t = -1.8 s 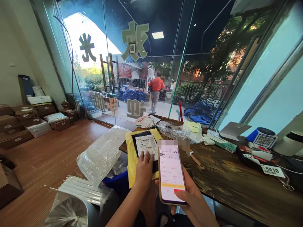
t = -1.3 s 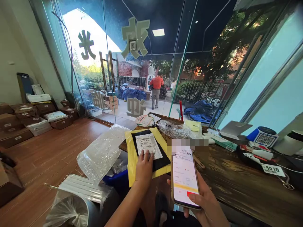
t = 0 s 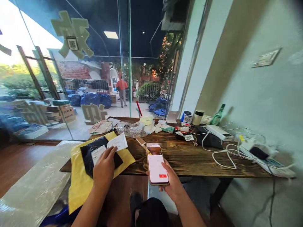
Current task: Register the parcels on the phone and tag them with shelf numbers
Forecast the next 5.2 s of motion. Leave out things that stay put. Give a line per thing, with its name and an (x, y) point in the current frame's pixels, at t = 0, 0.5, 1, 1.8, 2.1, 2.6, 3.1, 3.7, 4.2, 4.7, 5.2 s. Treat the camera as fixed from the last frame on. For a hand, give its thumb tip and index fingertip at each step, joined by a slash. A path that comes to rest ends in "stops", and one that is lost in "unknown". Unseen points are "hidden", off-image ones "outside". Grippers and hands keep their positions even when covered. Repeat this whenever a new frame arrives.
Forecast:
smartphone: (157, 164) (174, 157) stops
small white parcel: (117, 143) (145, 150) (145, 151) (145, 151) (142, 152) stops
black marker pen: hidden hidden (189, 124) (165, 138) (152, 146) (151, 149) (151, 149) (151, 149) stops
left hand: (112, 156)/(117, 147) (148, 172)/(154, 164) (153, 177)/(157, 171) unknown
right hand: (160, 161)/(156, 156) (192, 128)/(190, 128) (189, 125)/(188, 124) (174, 146)/(173, 150) (142, 145)/(144, 146) (143, 150)/(147, 152) (144, 150)/(147, 152) (145, 150)/(148, 152) (145, 149)/(148, 151) stops

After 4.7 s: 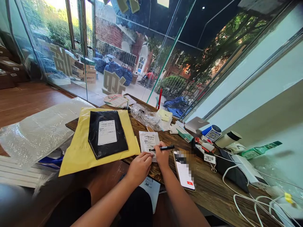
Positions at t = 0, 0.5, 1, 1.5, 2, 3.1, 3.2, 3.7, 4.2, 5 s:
small white parcel: (150, 144) (149, 144) (149, 144) (149, 144) (149, 144) (150, 145) (151, 146) (151, 146) (151, 146) (123, 204)
black marker pen: (165, 148) (165, 148) (165, 147) (166, 147) (165, 147) (170, 149) (175, 150) (178, 190) (189, 207) hidden
left hand: (149, 162)/(152, 162) (149, 162)/(152, 163) (150, 162)/(152, 163) (151, 162)/(153, 163) (152, 163)/(153, 164) (152, 164)/(153, 163) (153, 167)/(153, 165) (163, 197)/(165, 182) (168, 194)/(173, 181) (108, 210)/(108, 217)
right hand: (156, 145)/(159, 150) (157, 145)/(160, 150) (157, 145)/(160, 150) (158, 145)/(160, 150) (158, 145)/(161, 149) (161, 142)/(163, 146) (165, 144)/(165, 145) (167, 191)/(169, 191) (191, 203)/(188, 201) (215, 160)/(214, 156)

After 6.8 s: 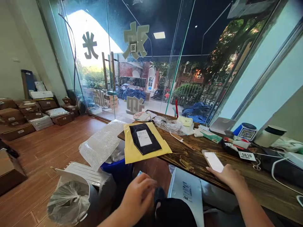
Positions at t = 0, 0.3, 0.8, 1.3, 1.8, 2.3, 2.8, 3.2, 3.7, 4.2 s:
smartphone: (214, 162) (208, 166) (151, 185) (150, 184) (150, 187) (152, 188) (148, 173) (145, 142) (145, 140) (145, 138)
left hand: (152, 189)/(158, 185) (169, 212)/(173, 198) (143, 179)/(149, 170) (139, 178)/(147, 169) (141, 180)/(147, 171) (143, 182)/(150, 175) (141, 168)/(145, 163) (139, 140)/(148, 140) (140, 138)/(147, 138) (140, 137)/(147, 136)
right hand: (207, 164)/(225, 167) (202, 172)/(211, 168) (155, 188)/(158, 176) (149, 201)/(152, 177) (153, 192)/(154, 175) (151, 189)/(153, 177) (157, 168)/(153, 163) (156, 135)/(147, 136) (155, 133)/(146, 134) (155, 131)/(147, 132)

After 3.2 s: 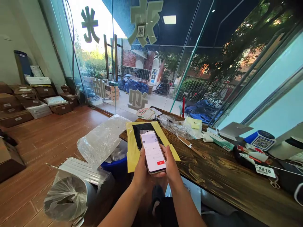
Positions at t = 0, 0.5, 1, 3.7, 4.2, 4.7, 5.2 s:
smartphone: (153, 151) (153, 149) (154, 147) outside outside (198, 201) (198, 203)
black parcel with white label: (141, 129) (141, 129) (141, 129) hidden hidden (151, 151) (155, 153)
right hand: (167, 143)/(154, 141) (166, 141)/(154, 140) (167, 139)/(155, 137) outside/(177, 222) outside/(183, 205) (209, 212)/(196, 184) outside/(198, 189)

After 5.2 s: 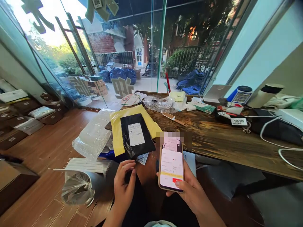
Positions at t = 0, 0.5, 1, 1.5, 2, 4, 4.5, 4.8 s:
smartphone: (171, 163) (167, 162) (165, 164) (165, 164) (181, 156) (195, 140) stops
white shelf number sticker: hidden hidden hidden hidden hidden (238, 107) (236, 107) (202, 121)
left hand: (133, 171)/(135, 166) (141, 180)/(144, 171) (158, 199)/(155, 184) (151, 195)/(151, 186) (152, 177)/(153, 177) (241, 104)/(236, 106) (236, 103)/(231, 103) (217, 105)/(212, 98)
right hand: (175, 179)/(174, 153) (169, 178)/(170, 152) (167, 181)/(169, 153) (169, 180)/(169, 152) (192, 155)/(181, 146) (245, 107)/(240, 107) (242, 111)/(238, 111) unknown

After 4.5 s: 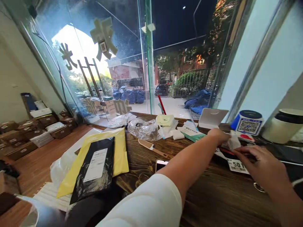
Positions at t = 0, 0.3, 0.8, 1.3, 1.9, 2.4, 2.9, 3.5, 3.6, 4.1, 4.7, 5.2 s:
smartphone: (161, 165) (161, 165) (161, 165) (161, 165) (167, 179) (168, 200) outside outside outside outside outside outside
black parcel with white label: (95, 167) (95, 167) (95, 167) (93, 169) (135, 147) stops
yellow padded envelope: (96, 161) (96, 161) (96, 161) (96, 161) (93, 160) (70, 166) stops
white shelf number sticker: (233, 144) (178, 160) (79, 189) (101, 174) (122, 158) stops
left hand: (236, 136)/(230, 135) (184, 142)/(182, 130) (71, 192)/(83, 189) (68, 195)/(79, 191) (69, 184)/(73, 178) outside/(64, 226) outside/(80, 213) unknown

